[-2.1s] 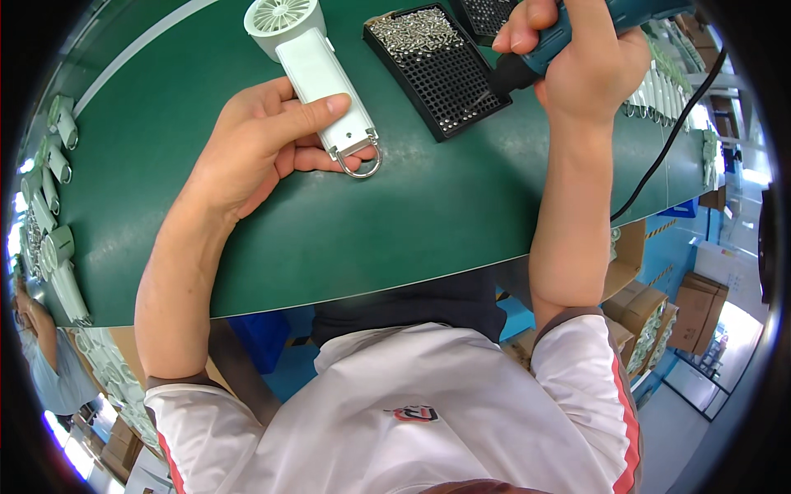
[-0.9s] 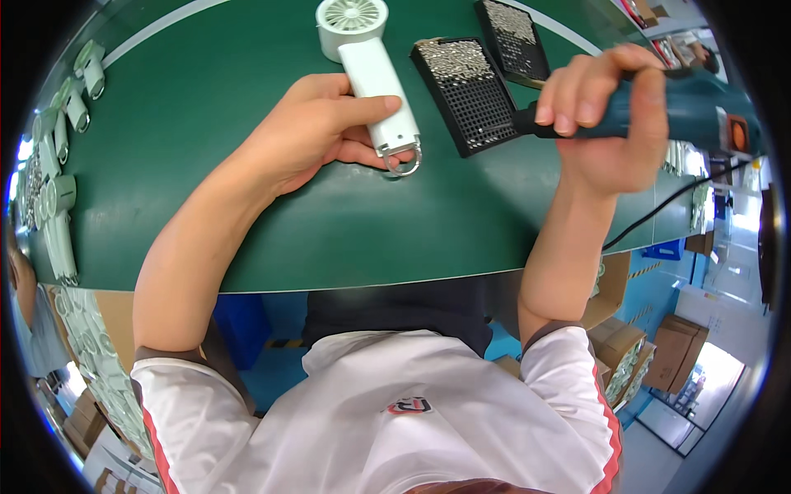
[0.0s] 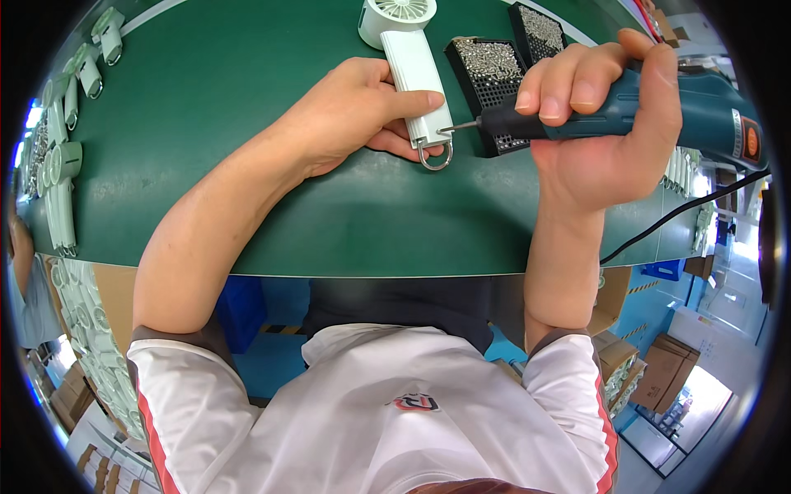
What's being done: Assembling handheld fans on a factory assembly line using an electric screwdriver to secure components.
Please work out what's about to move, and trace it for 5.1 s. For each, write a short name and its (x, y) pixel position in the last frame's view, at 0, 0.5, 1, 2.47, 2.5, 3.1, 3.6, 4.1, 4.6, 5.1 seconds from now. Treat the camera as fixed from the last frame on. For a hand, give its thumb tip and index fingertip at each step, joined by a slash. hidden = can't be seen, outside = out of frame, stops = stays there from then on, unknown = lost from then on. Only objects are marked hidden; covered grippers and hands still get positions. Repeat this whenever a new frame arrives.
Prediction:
mint green handheld fan: (413, 69) (414, 69) (412, 67) (408, 37) (408, 39) (424, 36) (436, 119) (447, 146) (431, 174) (445, 170)
teal electric screwdriver: (624, 109) (618, 104) (619, 113) (600, 155) (598, 155) (600, 172) stops
left hand: (441, 98)/(433, 102) (442, 96)/(433, 103) (441, 97)/(434, 103) (459, 83)/(424, 76) (459, 85)/(423, 76) (466, 94)/(422, 79) (361, 50)/outside (396, 128)/(436, 34) (401, 145)/(450, 70) (409, 147)/(453, 51)
right hand: (677, 84)/(621, 27) (656, 72)/(590, 16) (633, 65)/(570, 46) (588, 161)/(611, 154) (585, 160)/(609, 152) (431, 133)/(468, 93) (497, 167)/(442, 174) (510, 187)/(442, 202) (460, 238)/(457, 235) (427, 122)/(392, 54)

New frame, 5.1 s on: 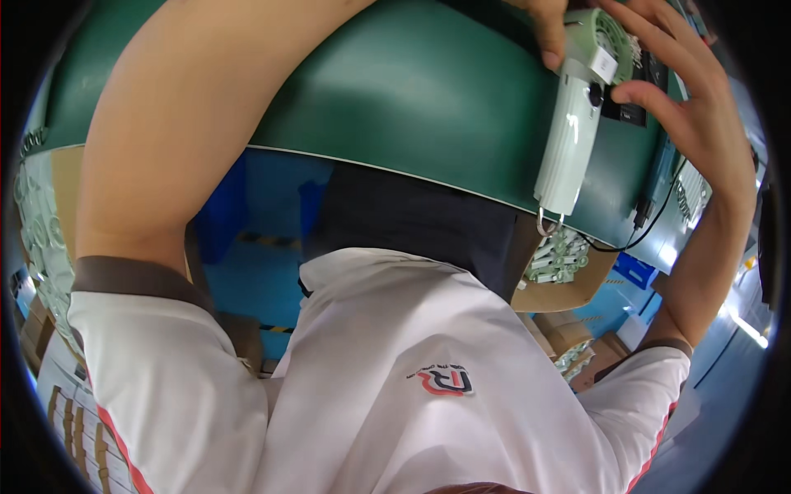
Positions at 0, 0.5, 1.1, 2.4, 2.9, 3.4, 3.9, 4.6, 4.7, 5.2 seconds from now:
mint green handheld fan: (578, 109) (576, 110) (599, 128) (568, 115) (572, 121) (561, 112) (575, 140) (589, 146) stops
teal electric screwdriver: (661, 167) (661, 167) (661, 167) (655, 171) (657, 191) (695, 287) (760, 223) (736, 181) stops
left hand: (561, 69)/(622, 13) (577, 68)/(642, 26) (580, 88)/(634, 17) (557, 73)/(602, 27) (562, 74)/(607, 43) (551, 68)/(596, 34) (567, 90)/(616, 66) (576, 98)/(624, 71) stops
right hand: (600, 59)/outside (598, 76)/outside (585, 124)/(620, 70) (662, 175)/(668, 179) (662, 183)/(655, 200) (709, 296)/(713, 255) unknown

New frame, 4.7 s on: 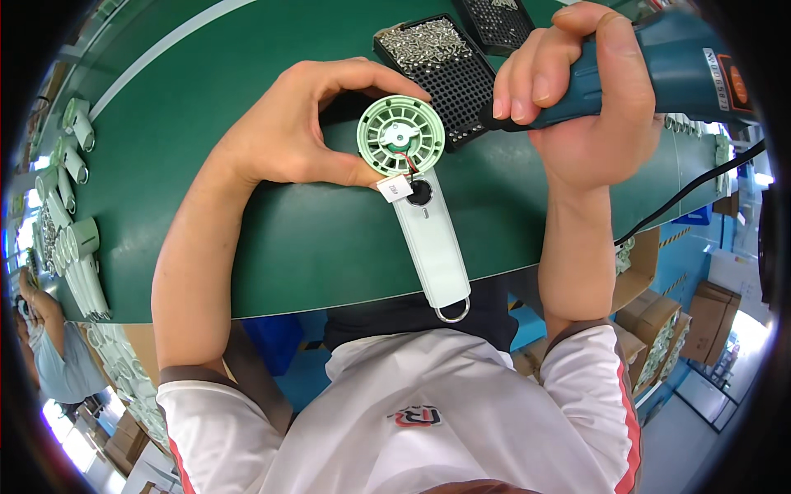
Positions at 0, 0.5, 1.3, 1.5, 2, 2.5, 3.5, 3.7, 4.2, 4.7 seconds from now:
teal electric screwdriver: (608, 78) (605, 79) (621, 63) (664, 83) (464, 39) (218, 78) (660, 63) (643, 67) (636, 77) (637, 68)
right hand: (658, 61)/(624, 48) (600, 44)/(536, 22) (666, 50)/outside unknown

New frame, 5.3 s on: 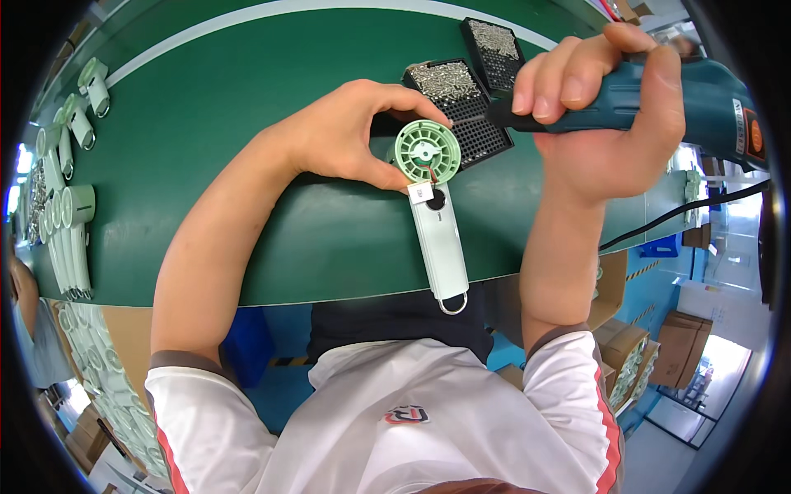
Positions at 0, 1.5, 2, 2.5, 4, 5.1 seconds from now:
teal electric screwdriver: (624, 101) (497, 42) (603, 107) (592, 106) (605, 92) (592, 92)
left hand: (409, 186)/(443, 127) (402, 187)/(425, 129) (398, 187)/(435, 127) unknown
right hand: (673, 84)/(610, 20) outside/(448, 11) (597, 79)/(562, 64) (570, 63)/(544, 66) (630, 28)/(590, 28) (610, 55)/(532, 26)

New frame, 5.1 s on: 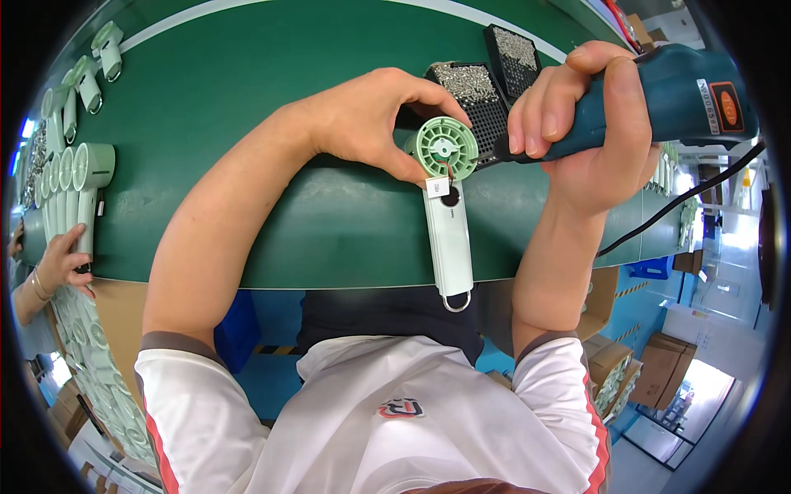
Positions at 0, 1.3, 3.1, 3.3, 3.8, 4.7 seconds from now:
teal electric screwdriver: (618, 111) hidden hidden (619, 112) (619, 105) (610, 96)
left hand: (426, 180)/(466, 128) (426, 182)/(467, 128) (421, 183)/(464, 166) (419, 183)/(463, 167) (420, 181)/(461, 163) (419, 179)/(457, 158)

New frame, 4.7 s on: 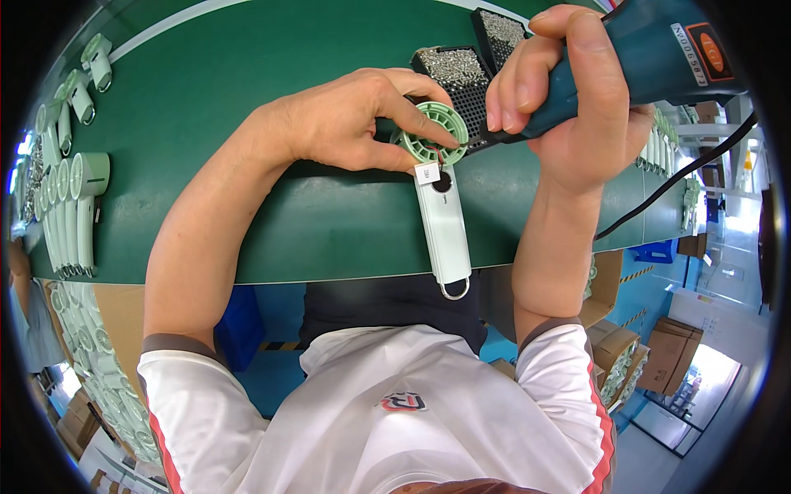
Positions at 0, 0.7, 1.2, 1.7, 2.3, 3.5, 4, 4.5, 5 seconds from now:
mint green handheld fan: (440, 198) (435, 197) (427, 189) (431, 183) (450, 179) (483, 185) (640, 162) (587, 100) (597, 98)
teal electric screwdriver: (599, 72) (560, 53) (568, 61) (576, 149) (578, 168) stops
left hand: (411, 167)/(449, 144) (396, 165)/(433, 141) (390, 160)/(424, 140) (393, 165)/(443, 135) (408, 163)/(454, 126) (427, 168)/(440, 34) (509, 198)/(554, 158) (498, 207)/(529, 186) (494, 232)/(486, 220)
right hand: (578, 12)/(538, 21) (484, 46)/(497, 52) (510, 40)/(513, 40) (562, 148)/(571, 151) (552, 174)/(578, 156) (495, 254)/(554, 221) (623, 196)/(648, 191) (575, 115)/(586, 126) (601, 127)/(617, 133)

